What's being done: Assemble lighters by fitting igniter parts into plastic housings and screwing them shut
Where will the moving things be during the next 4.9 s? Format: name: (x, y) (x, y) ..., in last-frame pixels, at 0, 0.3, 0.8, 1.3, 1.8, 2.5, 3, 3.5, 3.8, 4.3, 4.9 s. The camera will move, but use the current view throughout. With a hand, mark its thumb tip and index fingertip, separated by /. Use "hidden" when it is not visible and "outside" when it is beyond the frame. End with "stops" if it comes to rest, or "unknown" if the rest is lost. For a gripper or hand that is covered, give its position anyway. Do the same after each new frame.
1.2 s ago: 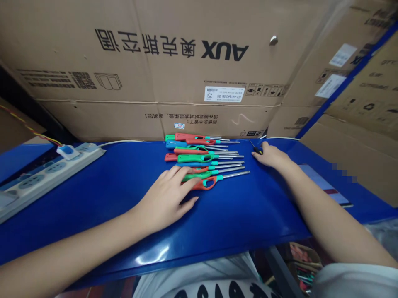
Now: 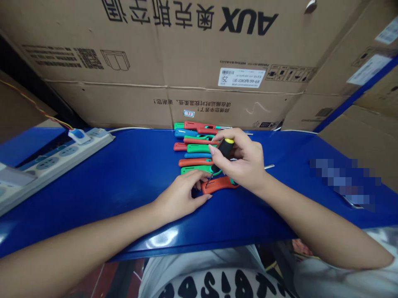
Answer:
black and yellow screwdriver: (223, 155) (215, 158) (214, 157) (213, 156) (208, 156) (207, 158) (207, 157) (205, 158) (202, 157) (206, 157) (209, 157)
orange long-nozzle lighter: (227, 182) (225, 184) (226, 184) (228, 184) (220, 186) (226, 184) (226, 185) (217, 186) (207, 189) (214, 186) (220, 185)
right hand: (210, 151)/(211, 144) (200, 156)/(203, 149) (199, 167)/(190, 163) (194, 163)/(197, 157) (196, 161)/(195, 157) (198, 160)/(206, 157) (198, 160)/(199, 154) (200, 161)/(189, 152) (198, 167)/(186, 155) (200, 161)/(189, 152) (201, 159)/(193, 156)

